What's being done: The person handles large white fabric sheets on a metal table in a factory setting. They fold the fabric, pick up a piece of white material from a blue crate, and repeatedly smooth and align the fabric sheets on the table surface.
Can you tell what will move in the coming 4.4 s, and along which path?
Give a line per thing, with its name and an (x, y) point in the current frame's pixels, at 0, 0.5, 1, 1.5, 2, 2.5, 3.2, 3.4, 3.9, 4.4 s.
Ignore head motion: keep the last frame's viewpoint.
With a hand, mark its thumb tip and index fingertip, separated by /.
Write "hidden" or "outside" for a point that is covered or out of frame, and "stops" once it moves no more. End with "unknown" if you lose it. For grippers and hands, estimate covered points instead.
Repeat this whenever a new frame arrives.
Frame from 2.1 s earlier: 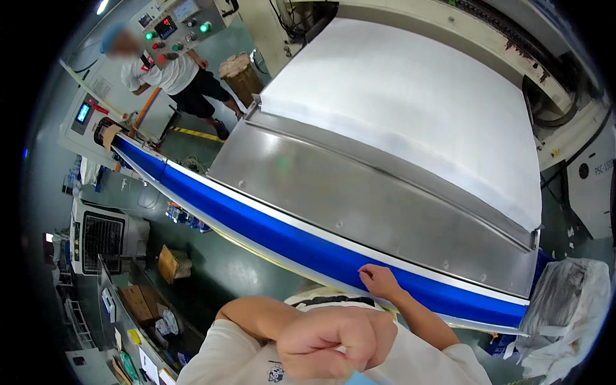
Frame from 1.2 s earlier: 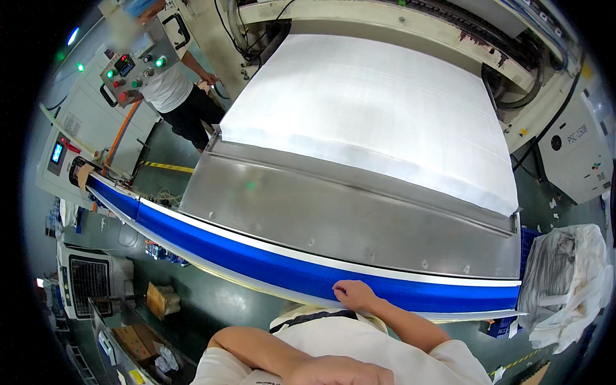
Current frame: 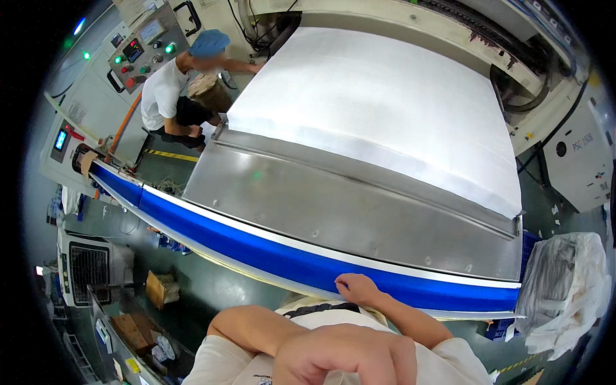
right hand: (339, 286)/(338, 283) (338, 283)/(337, 280) (331, 285)/(332, 283) (309, 285)/(308, 276) (291, 300)/(295, 298) (346, 283)/(348, 281) (387, 274)/(388, 279) stops

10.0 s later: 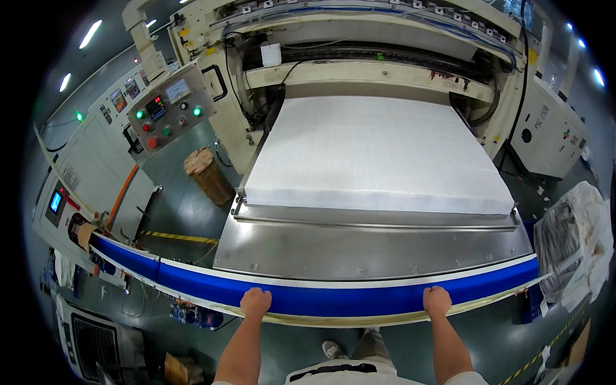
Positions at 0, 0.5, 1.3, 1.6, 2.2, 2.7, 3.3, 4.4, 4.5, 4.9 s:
left hand: (265, 292)/(261, 296) (268, 289)/(265, 296) outside (206, 382)/(209, 384) (122, 277)/(120, 272) (122, 257)/(121, 247) (122, 257)/(122, 250) (129, 261)/(128, 250) stops
right hand: (430, 289)/(432, 295) (433, 288)/(435, 294) (247, 314)/(260, 318) (190, 318)/(196, 319) (169, 281)/(171, 281) (179, 281)/(179, 286) (178, 288)/(176, 293) (197, 287)/(203, 294) stops

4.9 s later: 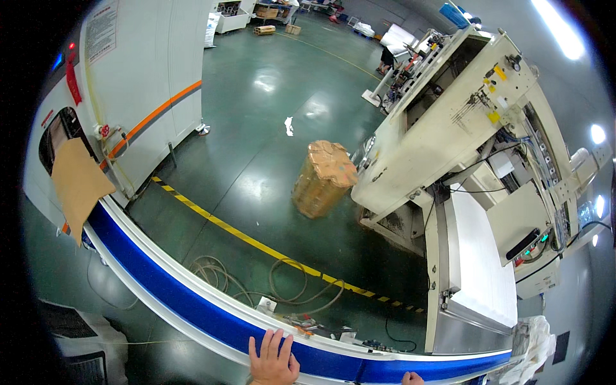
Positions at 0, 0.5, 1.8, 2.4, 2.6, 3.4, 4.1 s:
left hand: (293, 360)/(290, 340) (282, 361)/(280, 339) (277, 358)/(274, 338) (274, 348)/(271, 331) (310, 375)/(306, 368) outside outside
right hand: (407, 373)/(409, 375) (404, 374)/(403, 382) (402, 382)/outside (401, 371)/(399, 378) (401, 378)/(396, 382) outside outside

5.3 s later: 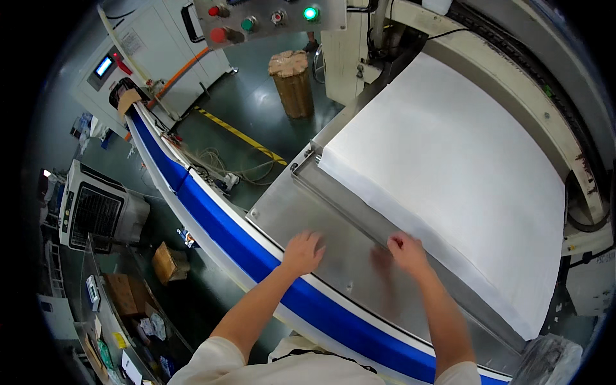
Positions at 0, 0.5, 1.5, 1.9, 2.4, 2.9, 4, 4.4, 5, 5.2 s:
long folded white fabric bundle: hidden (384, 201) (372, 192) (368, 197) (390, 222) (437, 267) (453, 271) (394, 339) (346, 332) (363, 352)
left hand: (322, 250)/(321, 236) (349, 223)/(346, 206) (333, 178)/(336, 166) (326, 186)/(329, 173) (316, 184)/(326, 169) (297, 159)/(304, 158) (280, 140)/(286, 140) (220, 223)/(224, 224) (213, 220)/(209, 216) (214, 216)/(213, 206)
right hand: (392, 241)/(393, 241) (354, 156)/(357, 158) (356, 153)/(361, 155) (354, 153)/(359, 156) (389, 212)/(393, 219) (508, 301)/(502, 313) (537, 352)/(537, 347) outside/(501, 384) outside outside

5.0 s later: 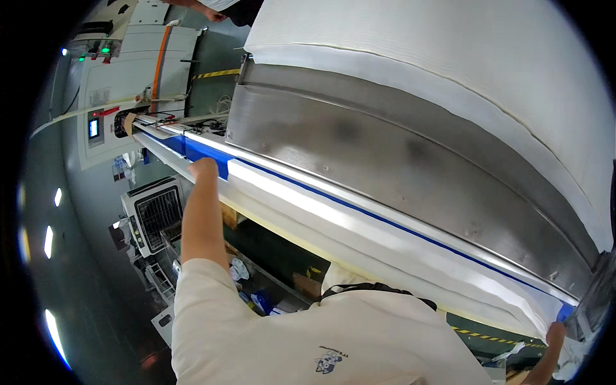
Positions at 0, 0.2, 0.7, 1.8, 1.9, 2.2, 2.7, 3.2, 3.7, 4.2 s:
long folded white fabric bundle: (361, 234) (397, 254) (209, 177) (209, 177) (209, 177) (209, 177) (209, 177) (209, 177) hidden hidden
long folded white fabric bundle: (433, 87) (433, 87) (433, 87) (433, 87) (433, 87) (433, 87) (380, 75) (382, 77) (381, 76) (380, 82)
left hand: (214, 170)/(212, 168) (211, 167)/(208, 159) (258, 158)/(257, 150) (307, 100)/(296, 85) (307, 100)/(296, 85) (302, 100)/(292, 85) (269, 59)/(262, 42) (271, 65)/(263, 52) (270, 66)/(262, 55) (270, 71)/(264, 58)
right hand: (554, 333)/(556, 331) (543, 328)/(549, 320) (527, 301)/(532, 296) (282, 39)/(289, 38) (279, 39)/(286, 37) (280, 36)/(290, 34) (283, 33)/(291, 31) (284, 32)/(292, 30) (285, 32)/(293, 30) (280, 34)/(287, 33)

